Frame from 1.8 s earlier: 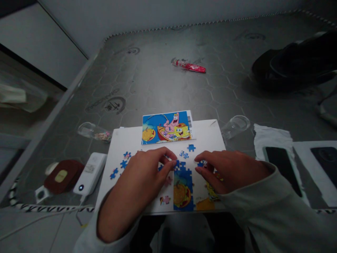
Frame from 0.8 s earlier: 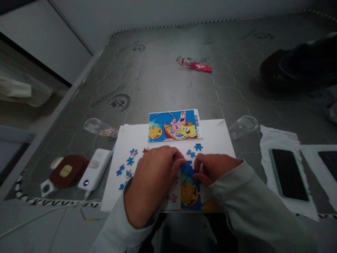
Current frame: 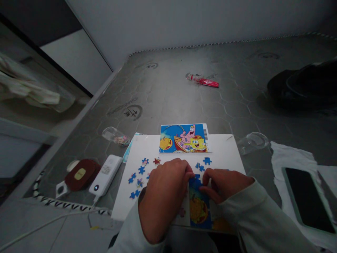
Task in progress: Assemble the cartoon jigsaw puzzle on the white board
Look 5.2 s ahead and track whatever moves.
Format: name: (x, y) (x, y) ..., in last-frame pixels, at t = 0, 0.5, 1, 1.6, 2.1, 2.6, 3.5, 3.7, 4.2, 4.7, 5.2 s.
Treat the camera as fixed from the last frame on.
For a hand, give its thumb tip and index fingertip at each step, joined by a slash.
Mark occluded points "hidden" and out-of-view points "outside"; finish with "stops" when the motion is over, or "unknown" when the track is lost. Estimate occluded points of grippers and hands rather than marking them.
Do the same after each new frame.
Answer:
blue jigsaw piece: (197, 178) (196, 178) (194, 178) (196, 179) (196, 179) (197, 179) (197, 180) (204, 177) (220, 166) (220, 163) (220, 163)
left hand: (188, 172)/(188, 177) (189, 173)/(188, 177) (184, 176)/(186, 173) (185, 174)/(187, 179) (185, 174)/(187, 180) (184, 176)/(187, 180) (186, 177)/(188, 183) (185, 177)/(188, 180) (169, 166)/(171, 168) (179, 168)/(181, 169) (177, 167)/(179, 167)
right hand: (206, 184)/(205, 185) (200, 184)/(202, 183) (199, 184)/(202, 182) (200, 184)/(201, 184) (203, 183)/(200, 175) (204, 183)/(200, 175) (204, 180)/(202, 182) (210, 171)/(207, 175) (223, 160)/(226, 169) (226, 159)/(227, 166) (226, 160)/(227, 165)

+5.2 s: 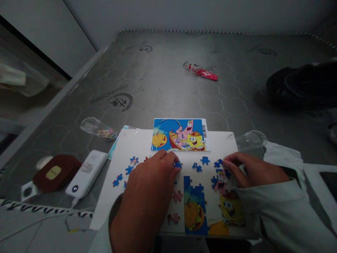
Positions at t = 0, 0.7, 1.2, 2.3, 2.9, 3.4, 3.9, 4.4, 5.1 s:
blue jigsaw piece: (179, 165) (178, 165) (179, 169) (192, 173) (194, 176) (192, 176) (184, 169) hidden hidden
blue jigsaw piece with pale markings: (197, 167) (197, 167) (197, 167) (197, 167) (197, 167) (197, 167) (197, 167) (195, 173) (190, 181)
left hand: (172, 167)/(174, 167) (172, 167)/(173, 167) (170, 168)/(173, 172) (177, 172)/(188, 164) (181, 186)/(181, 183) (181, 175)/(182, 178) (174, 169)/(173, 176) (183, 187)/(180, 186) (184, 190)/(179, 186)
right hand: (225, 160)/(224, 165) (232, 156)/(228, 160) (227, 157)/(226, 161) (197, 172)/(197, 176) (200, 173)/(201, 177) (200, 175)/(199, 177) (202, 170)/(200, 163) (202, 173)/(197, 166) (199, 175)/(195, 178)

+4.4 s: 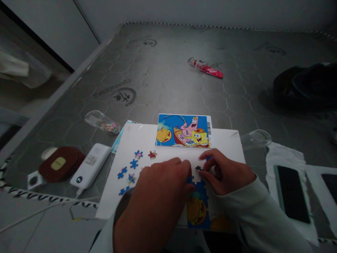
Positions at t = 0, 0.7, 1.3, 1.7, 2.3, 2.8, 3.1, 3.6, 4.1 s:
blue jigsaw piece with pale markings: (199, 169) (194, 177) (194, 178) (195, 178) hidden hidden hidden hidden hidden
blue jigsaw edge piece: (209, 157) (209, 157) (209, 157) (209, 157) (209, 157) (203, 164) (197, 175) stops
left hand: (186, 182)/(184, 181) (187, 185)/(182, 181) (186, 184)/(182, 180) (186, 185)/(183, 183) (189, 176)/(186, 181) (188, 181)/(187, 180) (188, 180)/(187, 180) (189, 178)/(187, 178) (189, 175)/(187, 177)
right hand: (205, 169)/(200, 162) (202, 171)/(199, 173) (200, 173)/(201, 173) (204, 172)/(201, 173) (213, 162)/(212, 152) (210, 163)/(210, 164) (207, 174)/(202, 172) (207, 172)/(200, 173) (209, 172)/(201, 172)

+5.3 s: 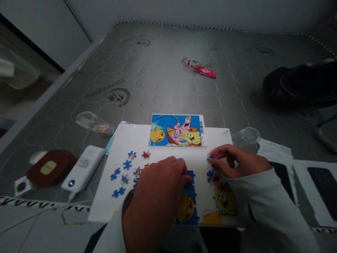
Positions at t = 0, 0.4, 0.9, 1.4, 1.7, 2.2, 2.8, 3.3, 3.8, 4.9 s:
blue jigsaw piece: (212, 157) (196, 175) (195, 175) (196, 176) (196, 176) (196, 176) (196, 176) (196, 176) (196, 176) hidden
blue jigsaw piece: hidden hidden hidden (177, 163) (176, 163) (202, 168) (202, 175) stops
assembled blue burger puzzle section: (188, 200) (188, 200) (188, 200) (188, 200) (188, 200) (188, 200) (188, 200) (188, 200) (188, 200) (199, 200)
left hand: (184, 174)/(180, 179) (184, 175)/(180, 180) (183, 174)/(180, 180) (166, 160)/(166, 164) (170, 164)/(172, 163) (193, 164)/(198, 166) (194, 177)/(188, 179) (193, 178)/(187, 179) (193, 177)/(192, 169) (198, 172)/(197, 169)
right hand: (210, 158)/(212, 156) (201, 170)/(196, 170) (200, 165)/(196, 167) (224, 154)/(218, 155) (222, 154)/(216, 156) (203, 167)/(202, 167) (202, 170)/(208, 175) (217, 165)/(225, 165) (218, 177)/(220, 164) (216, 177)/(214, 169)

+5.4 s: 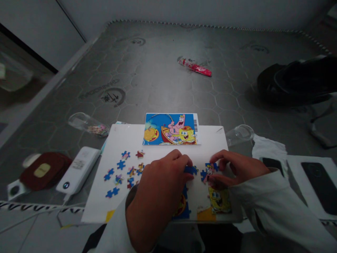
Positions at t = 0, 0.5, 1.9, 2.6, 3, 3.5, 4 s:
left hand: (187, 172)/(188, 168) (188, 178)/(191, 175) (189, 176)/(188, 174) (181, 191)/(185, 171) (172, 199)/(179, 173) (171, 196)/(178, 169) (169, 193)/(178, 169)

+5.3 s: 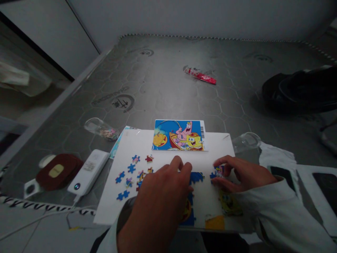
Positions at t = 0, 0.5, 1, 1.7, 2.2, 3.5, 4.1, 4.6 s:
blue jigsaw piece: (200, 176) (200, 176) (198, 176) (209, 162) (199, 170) (198, 163) stops
left hand: (184, 186)/(186, 175) (178, 184)/(186, 178) (188, 178)/(190, 180) (175, 172)/(177, 172) (130, 160)/(132, 156) (131, 185)/(138, 181) (165, 197)/(172, 201) (159, 196)/(164, 200)
right hand: (215, 178)/(215, 167) (215, 176)/(213, 167) (203, 178)/(201, 172) (213, 161)/(206, 161) (203, 167)/(205, 163) unknown

